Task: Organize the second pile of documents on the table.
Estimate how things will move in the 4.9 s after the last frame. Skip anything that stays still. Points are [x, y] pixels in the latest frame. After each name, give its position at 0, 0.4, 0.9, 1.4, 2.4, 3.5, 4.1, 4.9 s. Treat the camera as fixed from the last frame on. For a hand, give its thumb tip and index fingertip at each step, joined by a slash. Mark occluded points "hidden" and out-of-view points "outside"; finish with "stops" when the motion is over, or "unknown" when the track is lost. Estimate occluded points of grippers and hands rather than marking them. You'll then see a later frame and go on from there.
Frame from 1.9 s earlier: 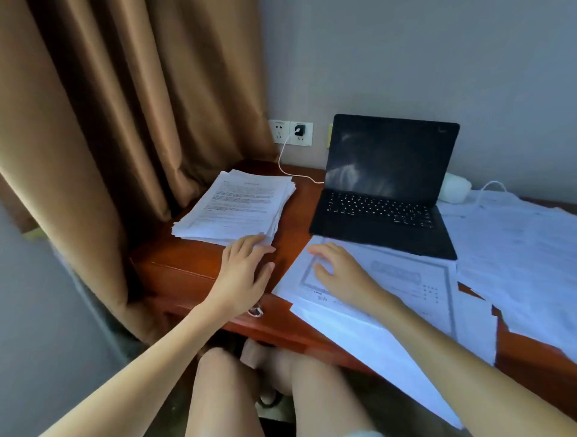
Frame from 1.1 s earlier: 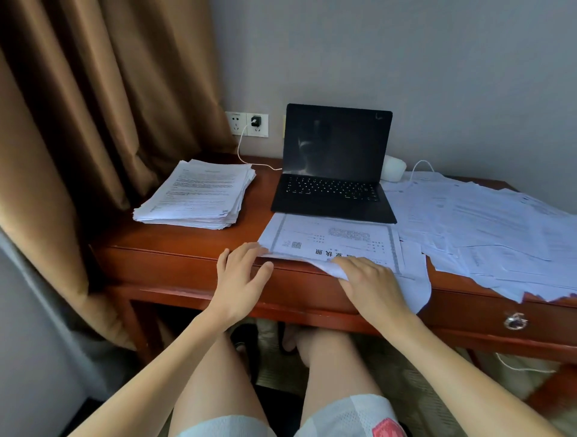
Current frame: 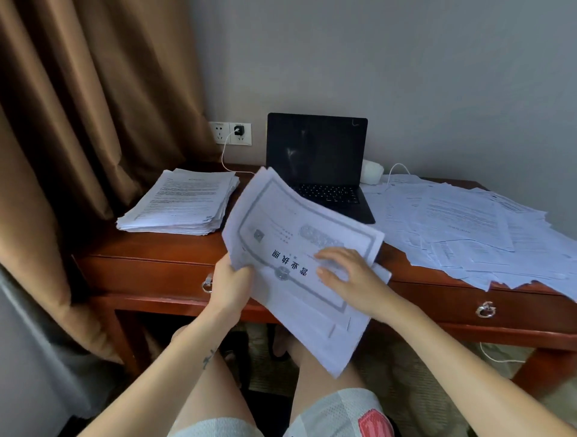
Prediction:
stack of documents with bordered certificate: [302, 257] [301, 263] [312, 228] [321, 167] [359, 218] [359, 194] [360, 200] [362, 221]
printed text sheet: [464, 219] [464, 219] [464, 219] [464, 219] [464, 219] [457, 216] [412, 196] [368, 213]
left hand: [249, 269]/[259, 257] [254, 226]/[253, 218] [281, 219]/[270, 208] [282, 163]/[275, 154] [320, 218]/[325, 212] [331, 197]/[334, 192] [329, 201]/[335, 196] [345, 214]/[347, 205]
right hand: [318, 270]/[313, 257] [333, 228]/[335, 223] [349, 208]/[346, 195] [363, 166]/[363, 156] [412, 227]/[407, 217] [463, 240]/[461, 245] [433, 199]/[427, 202] [399, 220]/[390, 218]

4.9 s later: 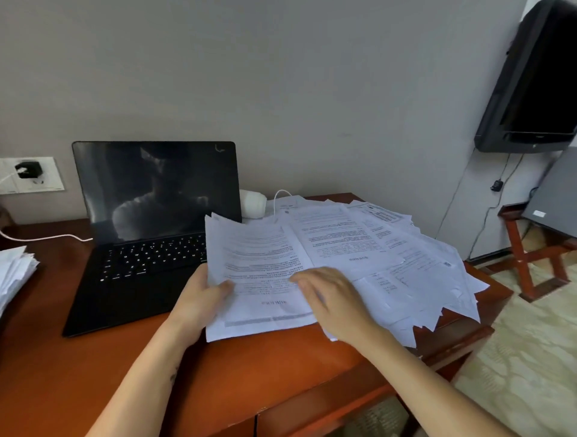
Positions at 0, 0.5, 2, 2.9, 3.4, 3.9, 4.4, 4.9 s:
stack of documents with bordered certificate: [257, 279] [242, 260] [264, 291] [270, 268] [271, 260] [269, 261] [271, 265] [257, 282]
printed text sheet: [261, 270] [246, 251] hidden hidden hidden hidden hidden hidden
printed text sheet: [338, 236] [338, 236] [285, 259] [279, 264] [275, 254] [274, 256] [275, 258] hidden
printed text sheet with QR code: hidden hidden [379, 251] [379, 251] [385, 249] [371, 236] [330, 235] [294, 259]
left hand: [231, 283]/[232, 268] [212, 270]/[213, 253] [241, 250]/[243, 260] [239, 278]/[235, 256] [239, 275]/[236, 257] [239, 274]/[234, 253] [241, 277]/[238, 257] [242, 261]/[245, 259]
right hand: [304, 280]/[292, 277] [349, 288]/[336, 256] [301, 303]/[297, 295] [339, 280]/[323, 272] [371, 278]/[378, 262] [400, 264]/[397, 248] [353, 251]/[352, 229] [274, 269]/[263, 256]

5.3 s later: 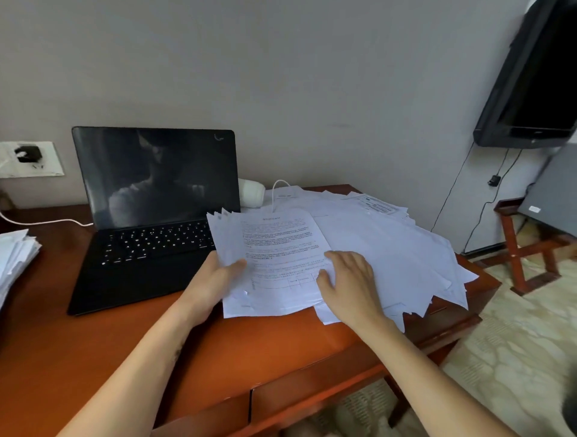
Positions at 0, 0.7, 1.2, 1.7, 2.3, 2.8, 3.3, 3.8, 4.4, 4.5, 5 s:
stack of documents with bordered certificate: [269, 266] [255, 230] [238, 230] [246, 230] [267, 237] [260, 249] [259, 248] [253, 254] [262, 237] [267, 240] [259, 263]
printed text sheet with QR code: [281, 259] [266, 230] [248, 226] [255, 225] [276, 233] [263, 236] [260, 236] [256, 241] [269, 233] [274, 235] hidden
blank-backed white sheets: [379, 252] [379, 252] [360, 243] [345, 251] [366, 194] [325, 244] [324, 231] [326, 212] [403, 182] [400, 175] [230, 211]
left hand: [246, 257]/[255, 249] [221, 248]/[224, 228] [206, 250]/[207, 231] [211, 249]/[213, 229] [228, 252]/[231, 232] [233, 261]/[238, 243] [236, 259]/[240, 243] [238, 261]/[241, 245] [228, 253]/[231, 234] [232, 253]/[234, 234] [241, 262]/[246, 247]
right hand: [325, 272]/[326, 255] [343, 279]/[351, 263] [357, 280]/[360, 257] [361, 265]/[356, 269] [375, 215]/[366, 204] [366, 270]/[361, 266] [363, 252]/[367, 247] [369, 231]/[383, 225] [434, 201]/[449, 195] [421, 192]/[435, 184] [271, 253]/[265, 241]

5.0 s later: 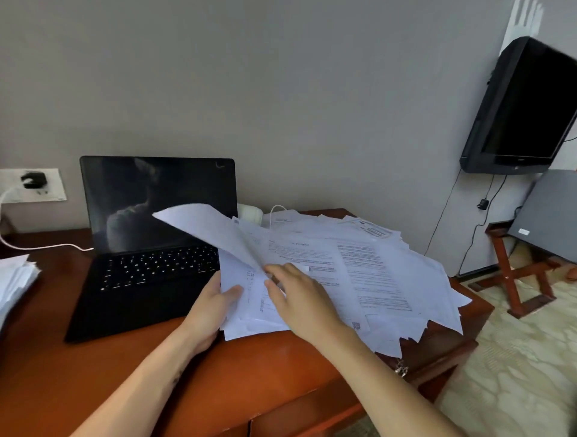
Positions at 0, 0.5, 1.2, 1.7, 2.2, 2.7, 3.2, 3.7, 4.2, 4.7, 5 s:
stack of documents with bordered certificate: [257, 288] [265, 287] [273, 291] [268, 277] [276, 221] [275, 249] [271, 268] [270, 216] [267, 232] [271, 232] [269, 252]
blank-backed white sheets: [234, 243] [300, 251] [296, 278] [273, 266] [282, 217] [281, 253] [277, 281] [279, 216] [272, 234] [271, 232] [269, 252]
left hand: [240, 288]/[245, 273] [247, 287]/[245, 273] [259, 288]/[247, 270] [245, 302]/[240, 263] [237, 275]/[234, 248] [228, 260]/[229, 245] [227, 277]/[231, 280] [225, 264]/[224, 242] [233, 262]/[230, 253] [232, 271]/[235, 247] [224, 283]/[233, 264]
right hand: [270, 280]/[263, 267] [339, 252]/[337, 271] [343, 296]/[349, 300] [321, 294]/[320, 271] [327, 259]/[321, 243] [324, 259]/[325, 253] [309, 274]/[305, 268] [318, 242]/[313, 236] [308, 261]/[315, 239] [319, 270]/[313, 246] [334, 282]/[328, 266]

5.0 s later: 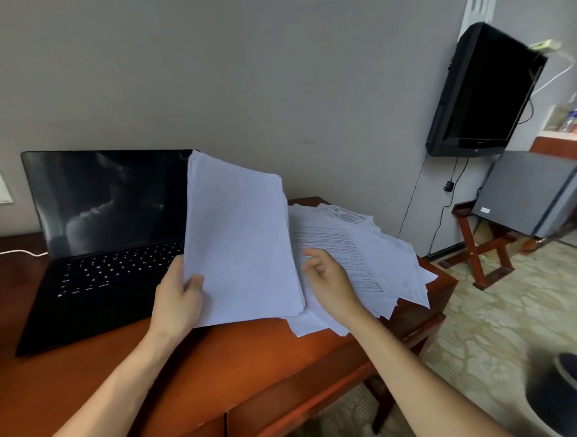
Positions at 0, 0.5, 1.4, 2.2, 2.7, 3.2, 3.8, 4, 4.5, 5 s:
stack of documents with bordered certificate: [240, 243] [216, 250] [249, 294] [250, 285] [237, 279] [215, 252] [210, 244] [214, 245] [225, 247] [225, 249]
blank-backed white sheets: [240, 243] [216, 250] [247, 303] hidden hidden hidden hidden hidden hidden hidden
densely printed text sheet: [341, 259] [341, 259] [259, 244] [254, 278] [238, 277] [215, 253] [208, 248] [212, 250] [225, 255] [224, 258]
left hand: [195, 278]/[203, 258] [176, 281]/[181, 259] [210, 292]/[219, 277] [212, 272]/[221, 278] [201, 297]/[210, 275] [179, 279]/[181, 259] [179, 275]/[178, 255] [182, 276]/[182, 256] [190, 281]/[192, 262] [192, 282]/[193, 263]
right hand: [308, 268]/[301, 253] [306, 297]/[311, 276] [286, 273]/[282, 271] [297, 297]/[300, 272] [322, 292]/[315, 273] [321, 301]/[327, 284] [347, 278]/[351, 286] [372, 279]/[365, 279] [363, 301]/[363, 278] [382, 300]/[367, 280]

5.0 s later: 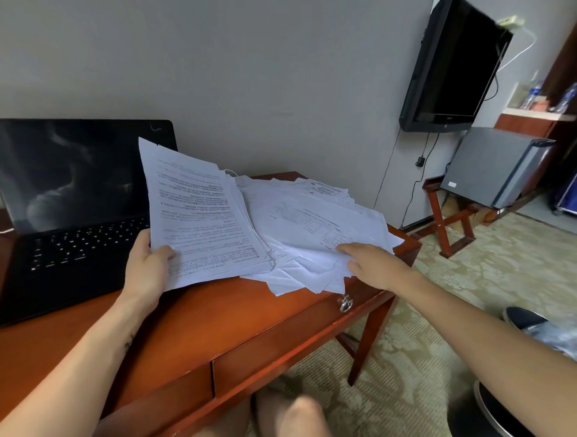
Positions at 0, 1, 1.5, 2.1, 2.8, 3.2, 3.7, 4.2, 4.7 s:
stack of documents with bordered certificate: [202, 218] [201, 236] [208, 229] [212, 227] [217, 227] [214, 239] [230, 226] [222, 217] [213, 222]
densely printed text sheet: [200, 216] [190, 209] [194, 190] [199, 190] [197, 188] [204, 209] [223, 195] [216, 193] [204, 221]
sheets with printed table: [311, 225] [242, 221] [240, 224] [247, 223] [255, 231] [277, 244] [273, 252] [270, 254] [276, 234]
left hand: [170, 250]/[170, 232] [188, 260]/[195, 240] [184, 265]/[196, 238] [191, 255]/[197, 234] [188, 254]/[192, 232] [185, 255]/[194, 240] [195, 251]/[200, 236] [190, 248]/[193, 234] [189, 244]/[193, 233]
right hand: [353, 261]/[340, 245] [232, 231]/[222, 227] [264, 246]/[293, 233] [253, 257]/[293, 236] [293, 249]/[295, 240] [325, 229]/[320, 231] [290, 229]/[281, 207] [292, 221]/[291, 216] [312, 225]/[317, 217]

